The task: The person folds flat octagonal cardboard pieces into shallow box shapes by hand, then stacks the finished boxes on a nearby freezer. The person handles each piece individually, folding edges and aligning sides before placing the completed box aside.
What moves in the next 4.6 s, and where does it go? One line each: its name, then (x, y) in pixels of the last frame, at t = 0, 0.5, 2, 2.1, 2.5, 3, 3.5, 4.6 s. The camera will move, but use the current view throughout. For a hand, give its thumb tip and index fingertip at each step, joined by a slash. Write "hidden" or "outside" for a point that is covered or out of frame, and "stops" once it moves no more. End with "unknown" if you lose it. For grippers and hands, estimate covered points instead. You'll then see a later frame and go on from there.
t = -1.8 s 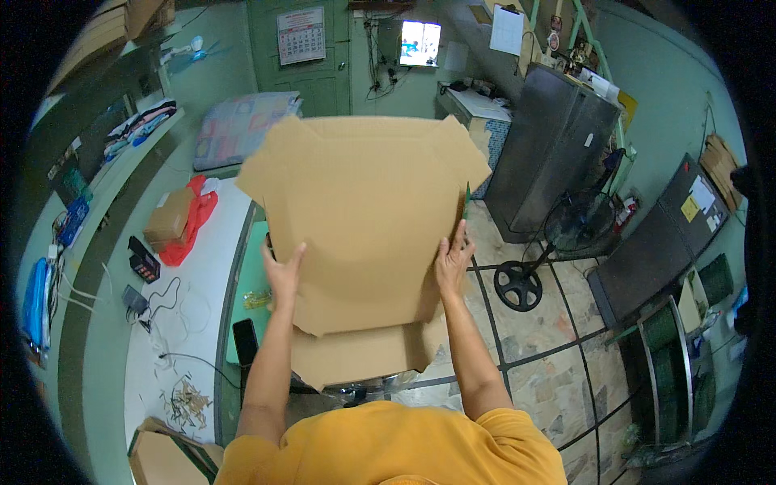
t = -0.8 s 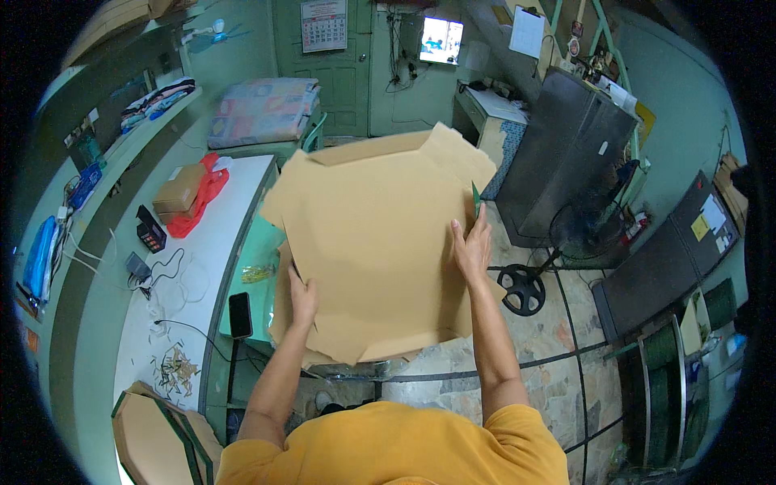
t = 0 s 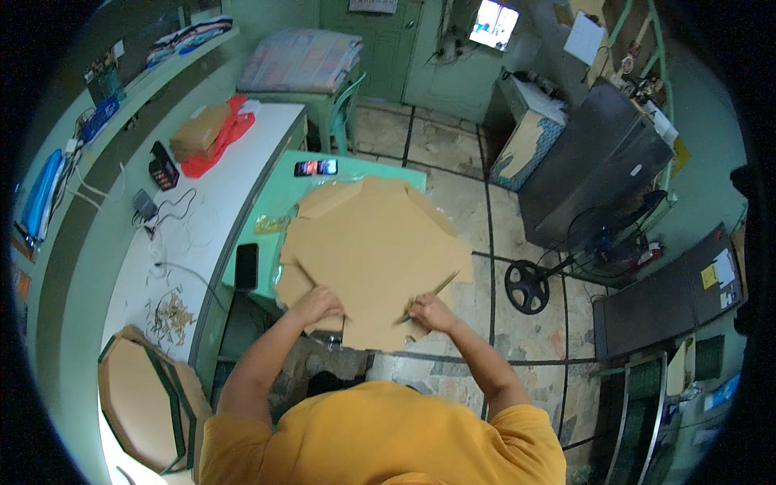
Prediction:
octagonal cardboard box with green-edged flaps: (373, 257) (373, 265) (371, 261) (372, 261) (365, 256) (363, 283) (254, 232) (184, 223)
left hand: (338, 313)/(339, 308) (353, 322)/(351, 317) (355, 330)/(354, 320) (354, 332)/(353, 323) (349, 332)/(345, 336) (312, 349)/(311, 341) (219, 317)/(216, 315) (131, 301)/(140, 294)
right hand: (412, 316)/(415, 313) (413, 327)/(406, 313) (395, 332)/(397, 325) (394, 334)/(396, 328) (369, 341)/(369, 333) (451, 280)/(465, 267) (339, 259)/(337, 257) (238, 246)/(239, 240)

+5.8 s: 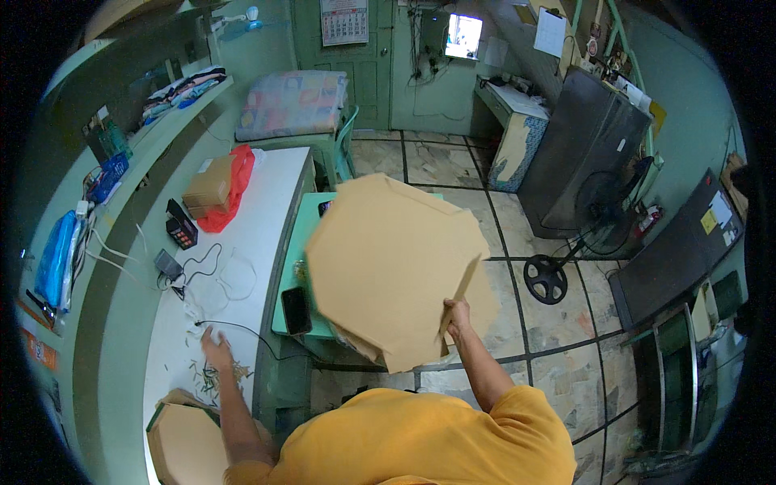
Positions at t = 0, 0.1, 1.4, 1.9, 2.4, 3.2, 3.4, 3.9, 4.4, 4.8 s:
octagonal cardboard box with green-edged flaps: (390, 267) (408, 276) (408, 282) (409, 283) (408, 280) stops
left hand: (220, 333)/(211, 326) (283, 310)/(282, 301) (400, 345)/(396, 342) (408, 371)/(402, 341) (400, 355)/(399, 342) (394, 345)/(391, 344) (395, 345)/(392, 344) (389, 341)/(387, 338) (399, 350)/(395, 336) (401, 346)/(397, 340)
right hand: (443, 300)/(445, 292) (456, 305)/(459, 295) (456, 341)/(443, 318) (456, 355)/(444, 320) (450, 333)/(452, 328) (449, 333)/(443, 329) (444, 336)/(441, 330) (434, 328)/(438, 330) (436, 340)/(435, 326) (437, 341)/(437, 335)

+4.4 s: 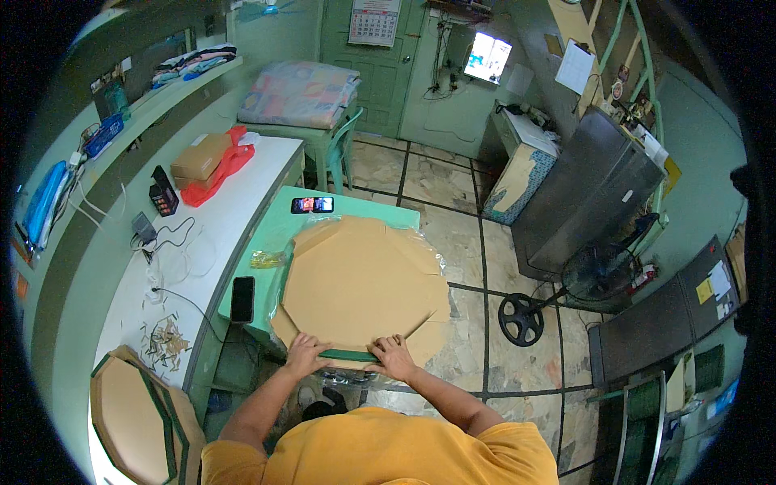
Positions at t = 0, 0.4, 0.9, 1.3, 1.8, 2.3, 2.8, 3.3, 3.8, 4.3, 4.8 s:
octagonal cardboard box with green-edged flaps: (358, 289) (355, 288) (329, 286) (340, 269) (318, 264) (209, 258) (158, 261) (175, 259) (183, 266) (298, 260) (371, 289)
left hand: (331, 363)/(330, 347) (334, 359)/(331, 352) (310, 350)/(315, 353) (278, 349)/(272, 336) (249, 335)/(244, 329) (162, 326)/(167, 334) (134, 321)/(135, 321) (138, 317)/(135, 318) (131, 322)/(140, 320) (145, 319)/(139, 319) (314, 338)/(322, 321)
right hand: (371, 362)/(372, 347) (372, 363)/(373, 357) (319, 374)/(318, 363) (441, 284)/(452, 269) (399, 295)/(392, 287) (280, 280)/(288, 277) (215, 268)/(218, 262) (225, 274)/(229, 270) (231, 280)/(233, 274) (349, 308)/(347, 308) (420, 340)/(431, 335)

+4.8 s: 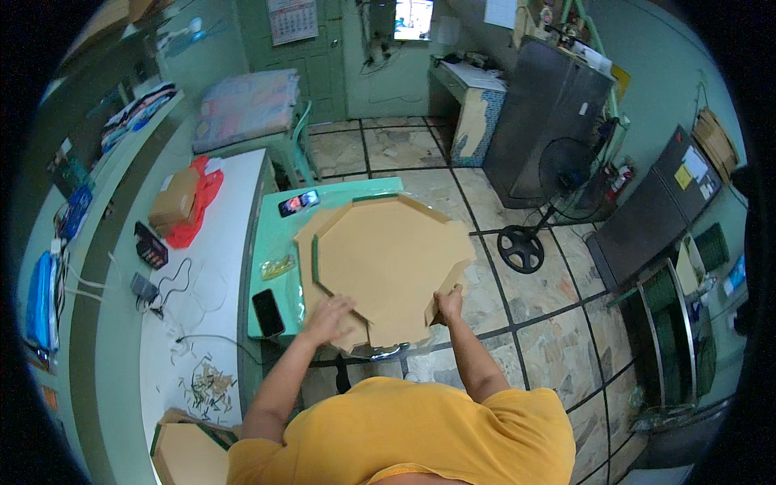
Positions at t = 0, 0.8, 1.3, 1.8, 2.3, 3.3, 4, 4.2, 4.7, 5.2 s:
octagonal cardboard box with green-edged flaps: (383, 261) (385, 263) (381, 262) (378, 259) (382, 259) (348, 268) (353, 254) (327, 268) (263, 290) (220, 294)
left hand: (349, 324)/(351, 306) (371, 322)/(367, 318) (378, 349)/(373, 317) (370, 310)/(366, 309) (381, 325)/(375, 310) (345, 345)/(341, 342) (311, 336)/(307, 330) (293, 347)/(287, 343) (219, 363)/(231, 360) (189, 355)/(191, 356)
right hand: (442, 292)/(450, 285) (423, 307)/(416, 303) (434, 337)/(420, 300) (419, 295)/(420, 292) (418, 316)/(413, 301) (389, 315)/(389, 295) (436, 270)/(428, 266) (409, 280)/(401, 276) (337, 286)/(337, 287) (287, 287)/(289, 288)

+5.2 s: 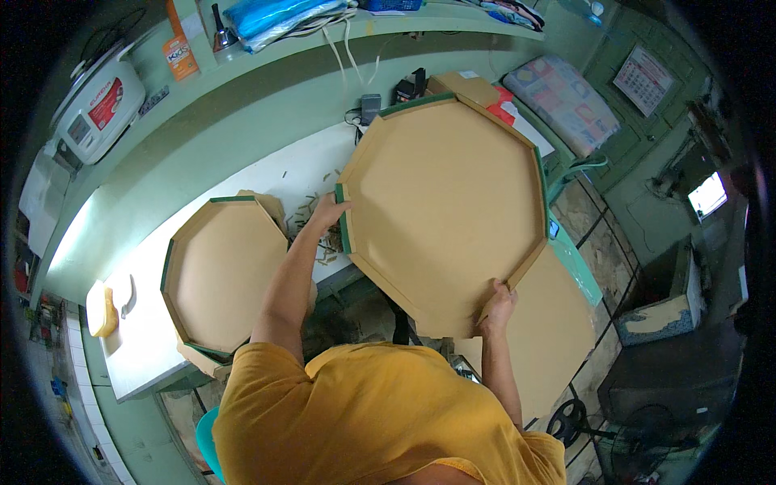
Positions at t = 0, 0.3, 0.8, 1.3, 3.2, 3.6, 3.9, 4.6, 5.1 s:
octagonal cardboard box with green-edged flaps: (444, 209) (438, 204) (432, 224) (527, 323) (535, 326) (539, 324) (549, 315) (561, 271) (481, 217)
left hand: (353, 201)/(350, 201) (347, 206)/(344, 202) (317, 211)/(312, 207) (468, 297)/(480, 289) (477, 349)/(481, 340) (475, 352)/(481, 343) (490, 347)/(485, 339) (454, 302)/(450, 288) (366, 226)/(376, 223)
right hand: (498, 279)/(497, 280) (494, 277)/(495, 277) (476, 287)/(471, 287) (516, 377)/(525, 377) (499, 373)/(506, 370) (492, 376)/(499, 370) (497, 361)/(501, 358) (601, 353)/(596, 338) (532, 283)/(523, 277)

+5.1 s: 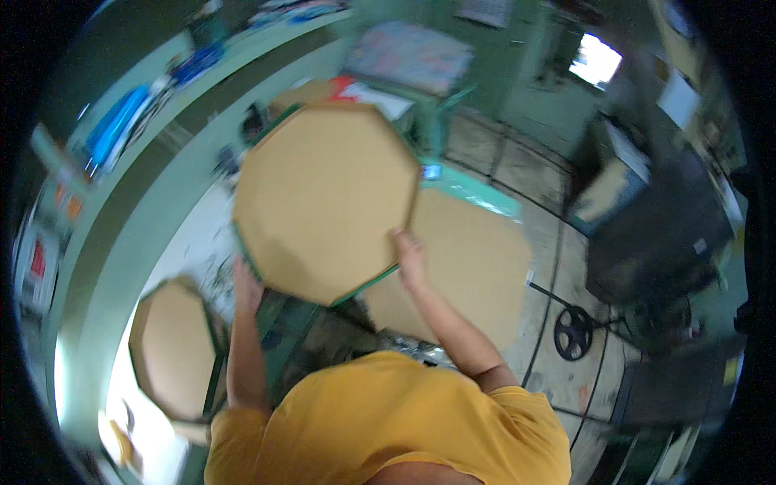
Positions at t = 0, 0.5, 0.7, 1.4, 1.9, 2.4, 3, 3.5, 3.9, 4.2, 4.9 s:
octagonal cardboard box with green-edged flaps: (327, 200) (275, 179) (272, 177) (259, 192) (181, 283) (176, 335) stops
flat brown cardboard sheet: (451, 269) (451, 269) (451, 269) (451, 269) (451, 269) (451, 269) (449, 271) (443, 274) (450, 287) (472, 250) (523, 196)
left hand: (248, 259)/(258, 252) (222, 231)/(226, 232) (225, 238)/(226, 236) (218, 254)/(218, 251) (274, 295)/(281, 291) (280, 322)/(290, 314) (394, 265)/(388, 253) (381, 244)/(373, 246) (381, 241)/(380, 240) (381, 223)/(390, 220) (436, 143)/(421, 111)
right hand: (398, 229)/(391, 229) (341, 204)/(341, 200) (344, 201)/(342, 194) (338, 203)/(337, 200) (235, 255)/(235, 256) (236, 308)/(232, 297) (487, 304)/(503, 295) (504, 303)/(513, 309) (522, 312)/(522, 313) (550, 304)/(545, 292) (609, 285)/(652, 271)

